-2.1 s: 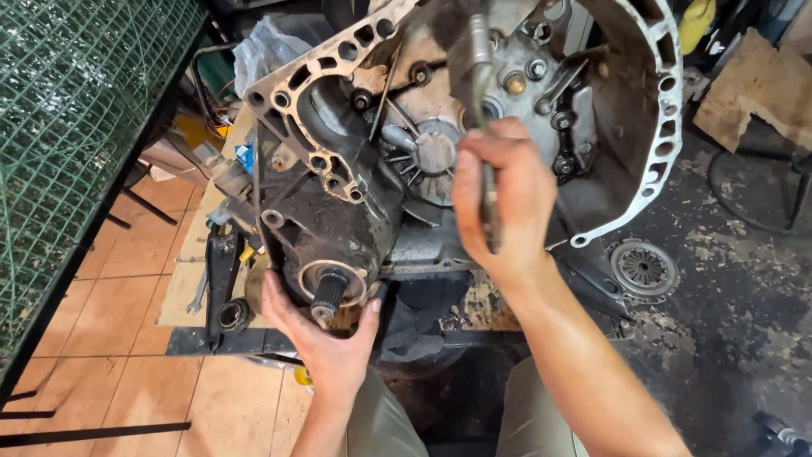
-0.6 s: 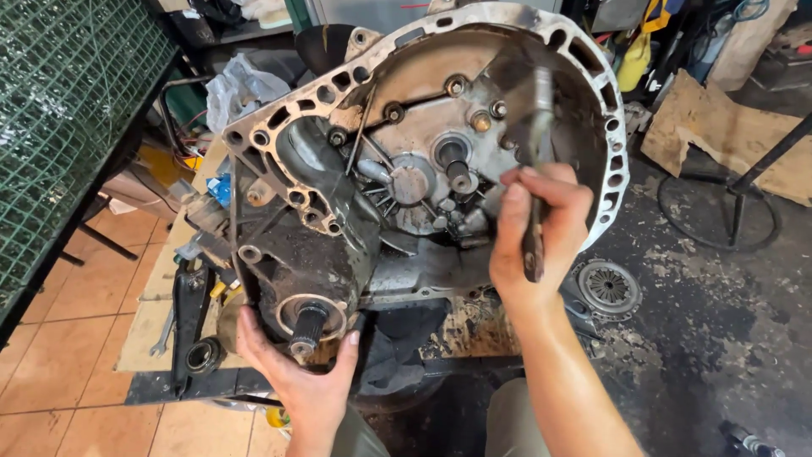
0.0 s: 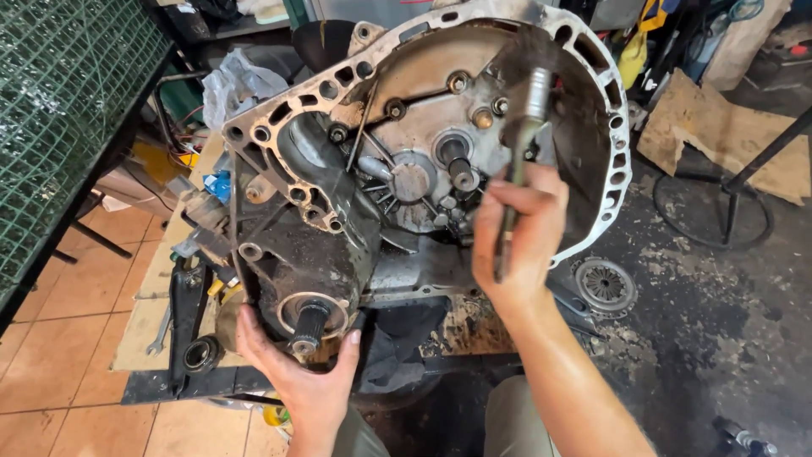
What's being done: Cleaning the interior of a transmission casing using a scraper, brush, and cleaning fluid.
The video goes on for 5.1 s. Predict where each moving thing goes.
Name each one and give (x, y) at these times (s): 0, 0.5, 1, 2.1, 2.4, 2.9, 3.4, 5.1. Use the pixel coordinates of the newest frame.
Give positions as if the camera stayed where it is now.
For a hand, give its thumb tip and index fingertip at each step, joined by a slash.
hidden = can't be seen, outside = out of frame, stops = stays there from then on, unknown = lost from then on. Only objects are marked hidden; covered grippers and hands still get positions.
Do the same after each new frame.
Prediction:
flat paintbrush with dark handle: (523, 140) (525, 139) (531, 136) (562, 170) (510, 140) (556, 164) (540, 119) (370, 409)
round cup of dark cleaning fluid: (230, 322) (230, 322) (230, 322) (230, 322) (230, 322) (230, 322) (230, 322) (237, 381)
left hand: (351, 332)/(240, 310) (350, 333)/(240, 308) (351, 333)/(239, 308) (348, 335)/(237, 310) (349, 335)/(239, 312) (352, 337)/(241, 310) (353, 338)/(239, 311) (286, 384)/(192, 381)
right hand: (486, 187)/(497, 193) (491, 184)/(500, 190) (498, 195)/(503, 194) (535, 211)/(542, 211) (486, 189)/(479, 184) (535, 208)/(540, 206) (550, 126)/(545, 117) (385, 440)/(399, 387)

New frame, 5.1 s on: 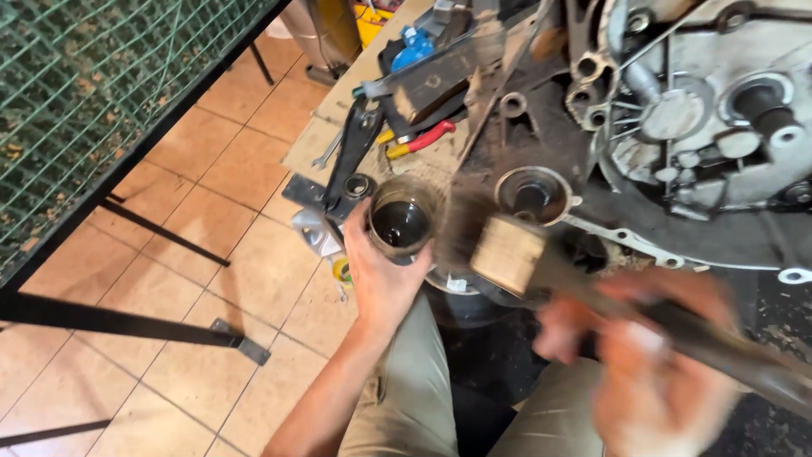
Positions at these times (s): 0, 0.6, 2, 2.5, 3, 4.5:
flat paintbrush with dark handle: (596, 298) (493, 260) outside outside outside outside
round cup of dark cleaning fluid: (405, 218) (430, 271) (601, 303) (582, 304) (571, 316) (562, 324)
left hand: (429, 245)/(363, 200) (463, 280)/(391, 249) (592, 335)/(559, 265) (571, 340)/(541, 266) (570, 346)/(533, 275) (572, 343)/(522, 278)
right hand: (625, 331)/(625, 296) (460, 272)/(469, 257) outside outside outside outside

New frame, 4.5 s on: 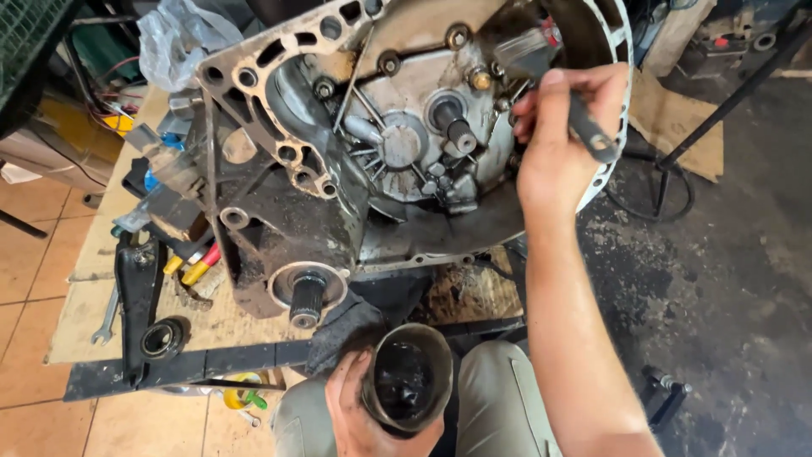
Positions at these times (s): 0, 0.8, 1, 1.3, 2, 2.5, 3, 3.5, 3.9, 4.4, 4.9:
flat paintbrush with dark handle: (558, 86) (531, 97) (523, 126) (529, 107) (420, 131) (442, 125) (498, 73) (571, 104) (547, 157) (510, 154) (521, 184)
left hand: (437, 376)/(361, 349) (434, 380)/(359, 354) (431, 393)/(360, 353) (426, 393)/(355, 353) (427, 407)/(358, 362) (429, 402)/(354, 361) (430, 405)/(358, 360) (424, 400)/(353, 358) (430, 402)/(360, 359) (430, 398)/(358, 358) (435, 391)/(362, 354)
right hand: (556, 74)/(559, 86) (515, 96)/(532, 105) (516, 125)/(532, 135) (512, 101)/(529, 109) (409, 120)/(420, 132) (424, 120)/(438, 125) (483, 62)/(507, 70) (564, 97)/(572, 109) (535, 153)/(552, 161) (510, 159)/(521, 177) (516, 180)/(524, 196)

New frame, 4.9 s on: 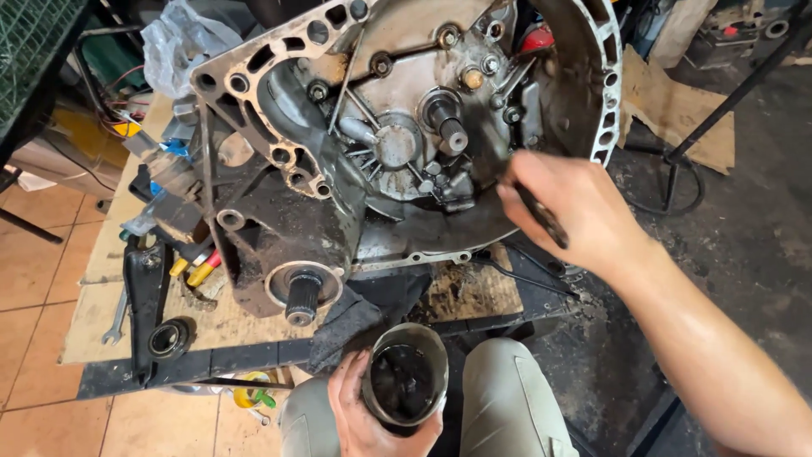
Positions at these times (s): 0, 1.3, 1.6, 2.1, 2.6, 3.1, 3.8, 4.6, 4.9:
flat paintbrush with dark handle: (514, 184) (541, 134) (538, 138) (526, 144) (535, 145) (534, 156) (555, 152) (538, 184) (560, 167)
right hand: (510, 181)/(517, 196) (531, 129)/(542, 139) (527, 147)/(530, 150) (511, 160)/(521, 162) (516, 153)/(528, 157) (517, 159)/(534, 166) (539, 157)/(551, 163) (533, 189)/(536, 201) (552, 178)/(558, 187)

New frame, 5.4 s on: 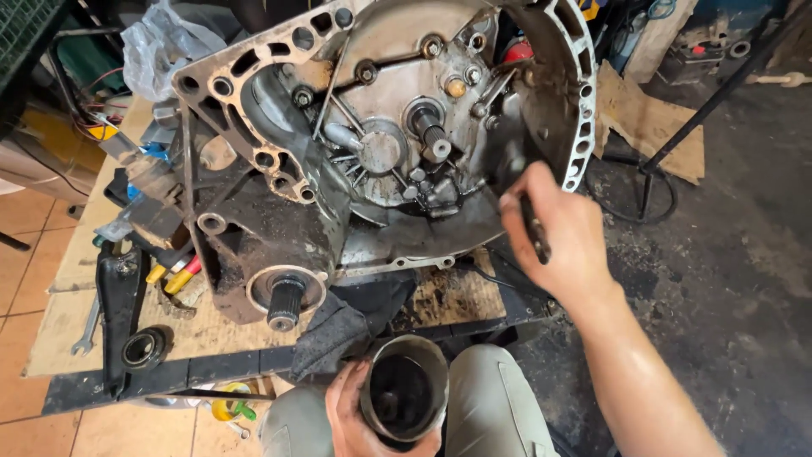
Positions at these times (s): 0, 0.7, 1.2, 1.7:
flat paintbrush with dark handle: (520, 190) (549, 161) (552, 137) (576, 178)
right hand: (516, 189)/(519, 200) (533, 164)/(541, 173) (538, 145)/(545, 158) (556, 183)/(566, 179)

